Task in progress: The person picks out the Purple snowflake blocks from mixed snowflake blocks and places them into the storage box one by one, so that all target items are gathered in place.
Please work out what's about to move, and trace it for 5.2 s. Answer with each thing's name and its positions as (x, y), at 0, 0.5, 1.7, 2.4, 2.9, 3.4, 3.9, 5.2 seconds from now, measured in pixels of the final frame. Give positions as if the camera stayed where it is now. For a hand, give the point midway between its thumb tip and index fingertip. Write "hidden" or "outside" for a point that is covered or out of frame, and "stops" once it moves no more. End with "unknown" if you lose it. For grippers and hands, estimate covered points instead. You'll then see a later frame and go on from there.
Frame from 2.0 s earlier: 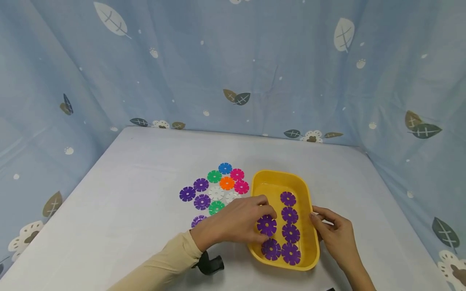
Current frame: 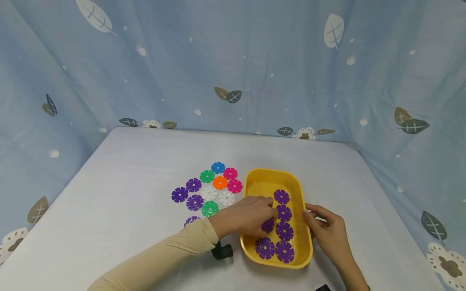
left hand: (272, 232) (273, 234) (273, 230) (281, 236) (280, 251) (266, 268) (255, 278) (208, 259)

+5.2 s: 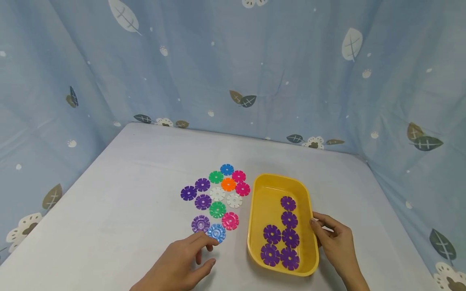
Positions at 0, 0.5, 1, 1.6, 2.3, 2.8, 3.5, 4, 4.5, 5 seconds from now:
purple snowflake block: (200, 225) (200, 225) (200, 225) (200, 225) (199, 224) (198, 226) (196, 232) (201, 246) (216, 254) (227, 252)
left hand: (215, 258) (199, 242) (195, 229) (201, 224) (201, 228) (201, 232) (200, 237) (206, 251) (221, 261) (231, 260)

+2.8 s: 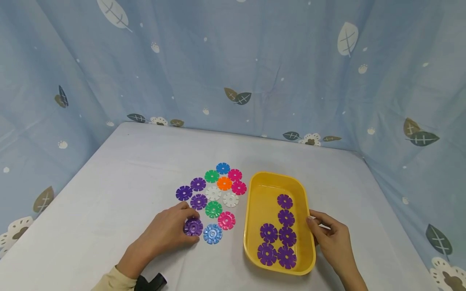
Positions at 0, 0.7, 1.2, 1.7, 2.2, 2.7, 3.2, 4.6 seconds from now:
purple snowflake block: (193, 227) (191, 233) (196, 248) (212, 255) (222, 253) (231, 253) (239, 250) (257, 228)
left hand: (197, 233) (195, 238) (201, 253) (217, 262) (228, 261) (236, 261) (244, 257) (263, 236)

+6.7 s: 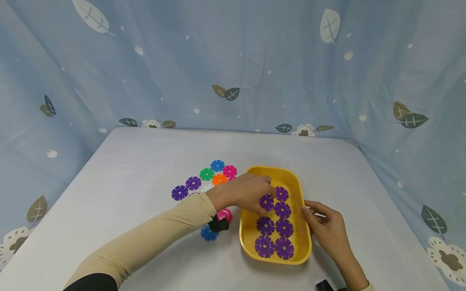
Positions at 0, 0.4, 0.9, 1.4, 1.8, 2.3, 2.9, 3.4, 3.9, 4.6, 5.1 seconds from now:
left hand: (270, 210) (270, 210) (269, 211) (269, 212) (268, 213) (267, 212) (274, 212) (272, 231) (271, 261) (259, 283) (247, 285)

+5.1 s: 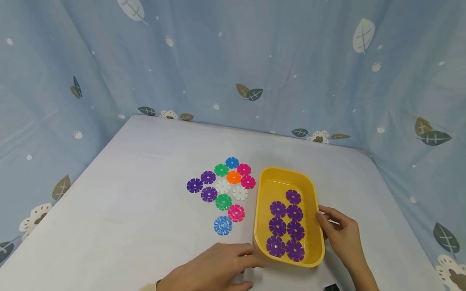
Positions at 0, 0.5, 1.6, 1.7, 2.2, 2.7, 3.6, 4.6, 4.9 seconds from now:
left hand: (261, 281) (233, 271) (195, 222) (193, 219) (185, 201) (186, 191) (193, 187) (194, 189) (192, 192)

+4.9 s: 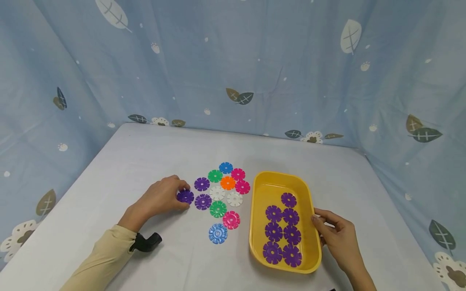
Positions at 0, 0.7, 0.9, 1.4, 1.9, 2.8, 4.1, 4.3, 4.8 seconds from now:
purple snowflake block: (185, 196) (182, 203) (182, 205) (186, 214) (193, 226) (210, 255) (255, 250) (258, 243) (262, 230)
left hand: (186, 200) (183, 207) (184, 211) (188, 218) (195, 231) (213, 262) (258, 257) (262, 249) (267, 237)

